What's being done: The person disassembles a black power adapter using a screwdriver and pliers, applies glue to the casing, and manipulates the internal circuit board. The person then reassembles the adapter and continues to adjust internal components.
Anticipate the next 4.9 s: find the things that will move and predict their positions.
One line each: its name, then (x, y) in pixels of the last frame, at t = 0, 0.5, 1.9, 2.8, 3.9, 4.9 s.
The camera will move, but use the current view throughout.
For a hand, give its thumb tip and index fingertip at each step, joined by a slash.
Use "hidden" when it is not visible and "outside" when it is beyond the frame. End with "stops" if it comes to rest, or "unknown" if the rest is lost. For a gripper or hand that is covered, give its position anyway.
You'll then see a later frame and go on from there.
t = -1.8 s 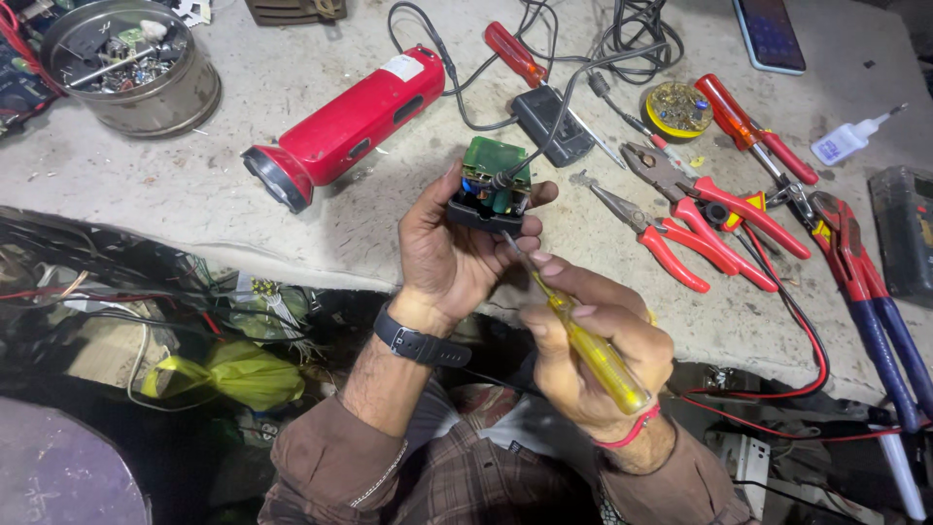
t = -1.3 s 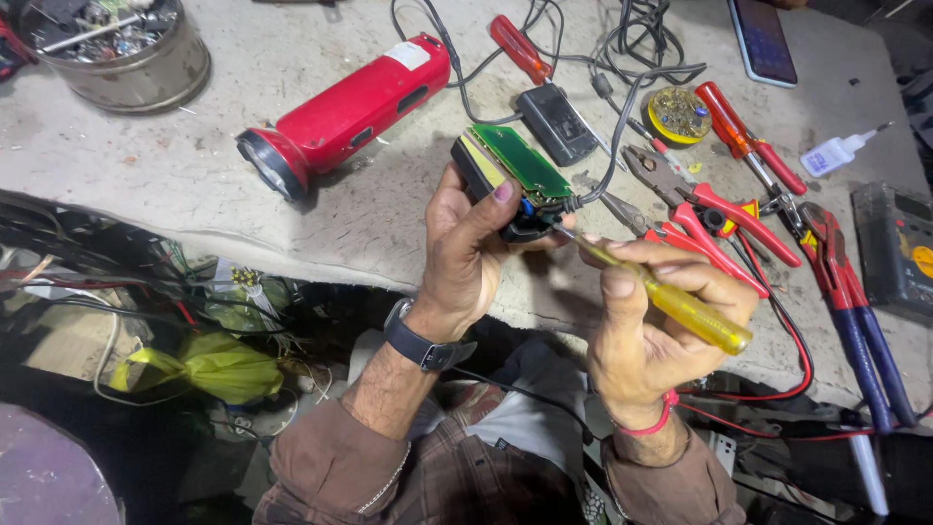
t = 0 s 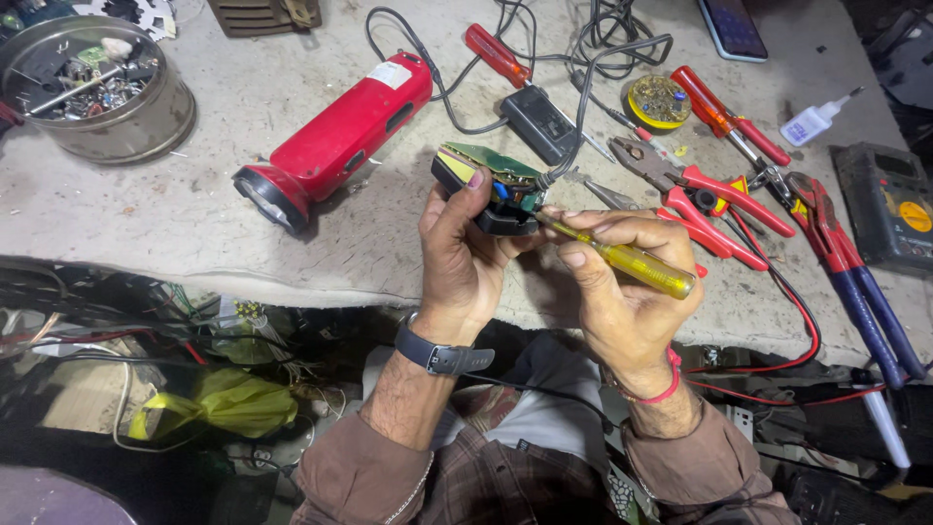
yellow-handled screwdriver: (618, 255) (614, 256) (742, 246) (669, 273) (656, 272) (640, 275)
black adapter casing half: (477, 201) (478, 201) (481, 221) stops
adapter circuit board with cable: (493, 169) (493, 168) (510, 192) stops
left hand: (473, 179)/(485, 166) (474, 181)/(486, 165) (496, 224)/(492, 164) (504, 213)/(499, 170) (500, 208)/(508, 177) (496, 213)/(503, 173)
right hand: (575, 248)/(605, 238) (574, 251)/(603, 238) (712, 241)/(733, 228) (649, 275)/(675, 261) (605, 264)/(630, 260) (587, 273)/(615, 258)

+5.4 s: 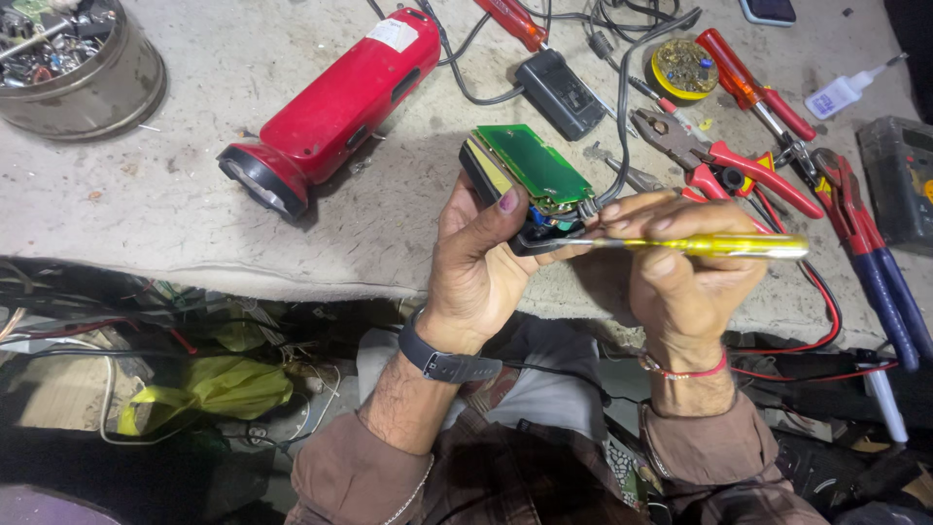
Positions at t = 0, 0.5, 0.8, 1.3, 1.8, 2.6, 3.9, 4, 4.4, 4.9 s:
yellow-handled screwdriver: (685, 245) (779, 254) (637, 165) hidden hidden (602, 166) stops
black adapter casing half: (499, 198) (499, 203) (512, 203) (523, 201) (518, 187) (529, 185) (558, 183) (562, 183) (565, 179) (558, 176)
adapter circuit board with cable: (531, 169) (530, 172) (552, 181) (564, 181) (553, 162) (560, 166) (588, 171) (590, 172) (595, 167) (587, 163)
left hand: (512, 193)/(520, 154) (506, 201)/(526, 152) (531, 220)/(539, 145) (544, 220)/(553, 149) (526, 191)/(559, 156) (533, 188)/(564, 154) (600, 217)/(550, 131) (603, 219)/(551, 134) (609, 207)/(553, 136) (605, 204)/(552, 141)
right hand: (654, 265)/(663, 235) (720, 230)/(735, 209) (634, 203)/(675, 171) (623, 213)/(635, 191) (613, 196)/(621, 179) (609, 224)/(618, 177) (627, 244)/(634, 202) (634, 242)/(643, 202) (631, 233)/(646, 201) (635, 217)/(635, 188)

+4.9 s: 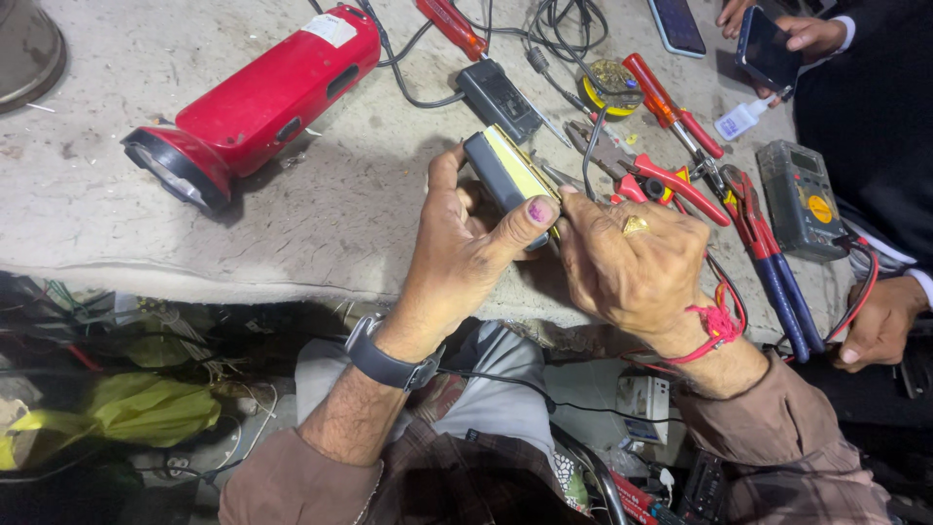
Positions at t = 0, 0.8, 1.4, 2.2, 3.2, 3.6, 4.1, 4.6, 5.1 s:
black adapter casing half: (497, 179) (494, 182) (478, 177) (536, 154) (555, 163) (548, 160) (524, 162) (526, 171) (513, 193)
adapter circuit board with cable: (523, 168) (522, 174) (507, 174) hidden hidden hidden (548, 154) (546, 176) (532, 196)
left hand: (540, 206)/(491, 147) (527, 207)/(486, 139) (502, 204)/(490, 150) (511, 180)/(464, 136) (545, 162)/(476, 103) (532, 156)/(473, 102) (520, 159)/(470, 116) (526, 227)/(517, 123) (531, 262)/(522, 155)
right hand: (569, 221)/(568, 191) (561, 231)/(564, 194) (529, 255)/(527, 201) (591, 195)/(576, 180) (574, 221)/(551, 218) (564, 225)/(547, 216) (541, 222)/(562, 193) (549, 243)/(539, 136) (519, 247)/(529, 163)

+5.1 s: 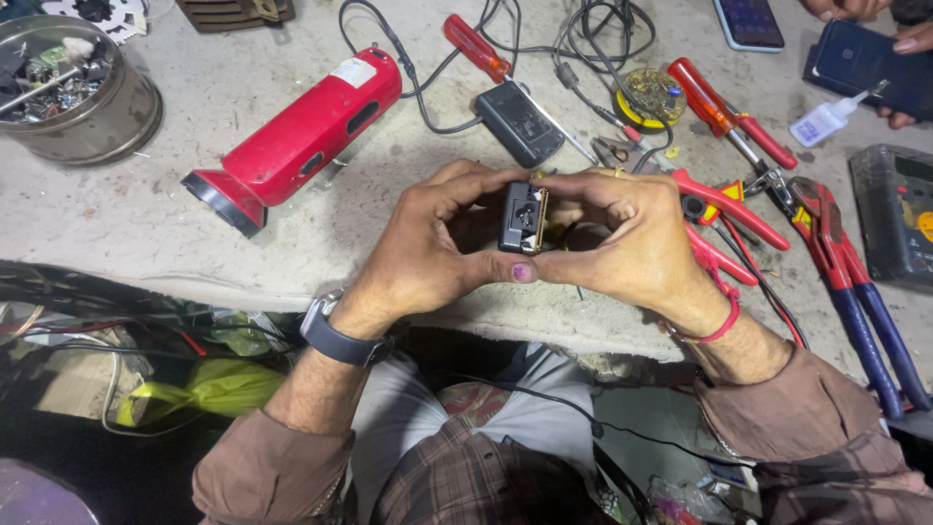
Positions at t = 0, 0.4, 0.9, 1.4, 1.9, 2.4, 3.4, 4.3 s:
black adapter casing half: (515, 216) (499, 206) (456, 192) (430, 195) stops
adapter circuit board with cable: (539, 217) (540, 208) (602, 163) (599, 179) (613, 182) (598, 182) (603, 166) (576, 256)
left hand: (532, 284)/(528, 177) (516, 266)/(522, 164) (450, 183)/(418, 117) (543, 244)/(542, 210) (564, 251)/(550, 213) (549, 247)/(535, 219) (582, 257)/(514, 170) (563, 292)/(562, 227)
right hand: (527, 268)/(540, 184) (553, 259)/(542, 179) (667, 159)/(603, 108) (668, 175)/(592, 120) (697, 145)/(605, 129) (685, 159)/(598, 126) (689, 163)/(623, 115) (738, 191)/(760, 155)

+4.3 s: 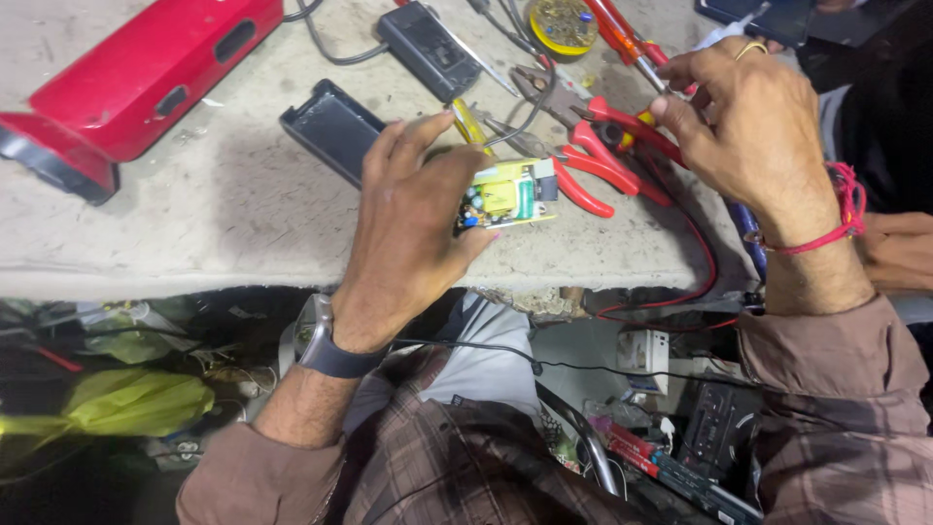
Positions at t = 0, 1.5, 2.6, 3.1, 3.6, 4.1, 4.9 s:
adapter circuit board with cable: (507, 194) (513, 203) (513, 210) (516, 209) (516, 212) (514, 206) (519, 212)
red-handled needle-nose pliers: (563, 165) (599, 160) (559, 159) (567, 152) (574, 157) (582, 168) (571, 153)
right hand: (652, 117)/(669, 80) (653, 144)/(621, 93) (609, 121)/(591, 89) (604, 140)/(578, 82) (618, 143)/(592, 85) (629, 156)/(620, 111) (619, 123)/(596, 77)

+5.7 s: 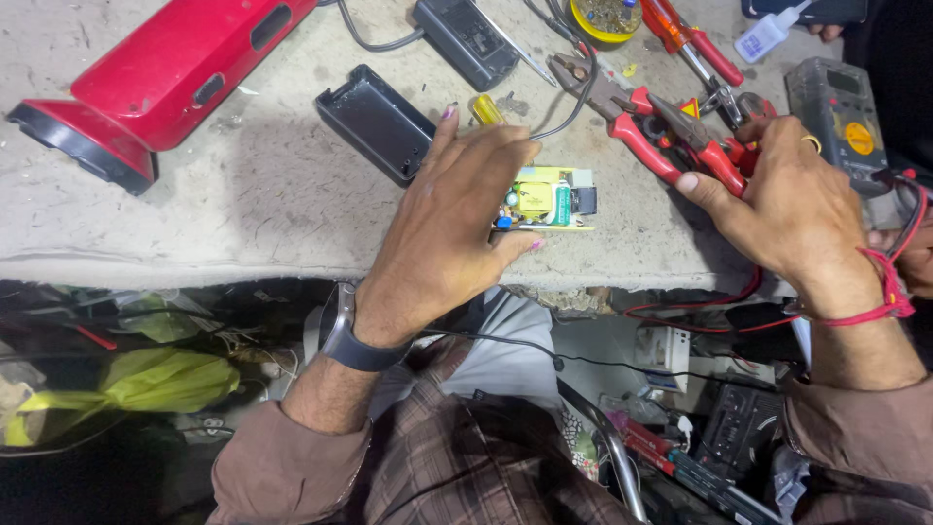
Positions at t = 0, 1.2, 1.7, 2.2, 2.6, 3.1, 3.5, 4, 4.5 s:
black adapter casing half: (378, 124) (378, 124) (378, 124) (378, 124) (378, 124) (378, 124) (402, 120) (506, 111) (478, 138)
adapter circuit board with cable: (544, 200) (545, 208) (527, 200) (530, 196) (540, 199) (539, 201) (576, 172) (546, 124) (529, 148)
left hand: (538, 241)/(531, 148) (512, 233)/(492, 196) (477, 176)/(458, 178) (466, 131)/(441, 145) (500, 175)/(504, 169) (400, 136)/(359, 3) (430, 194)/(336, 61) (503, 205)/(492, 78) (482, 149)/(494, 86)
right hand: (687, 185)/(771, 139) (536, 241)/(552, 168) (514, 238)/(548, 169) (513, 236)/(558, 165) (518, 243)/(560, 170) (548, 239)/(565, 167) (577, 213)/(609, 116) (552, 156)/(556, 66) (525, 212)/(517, 86)

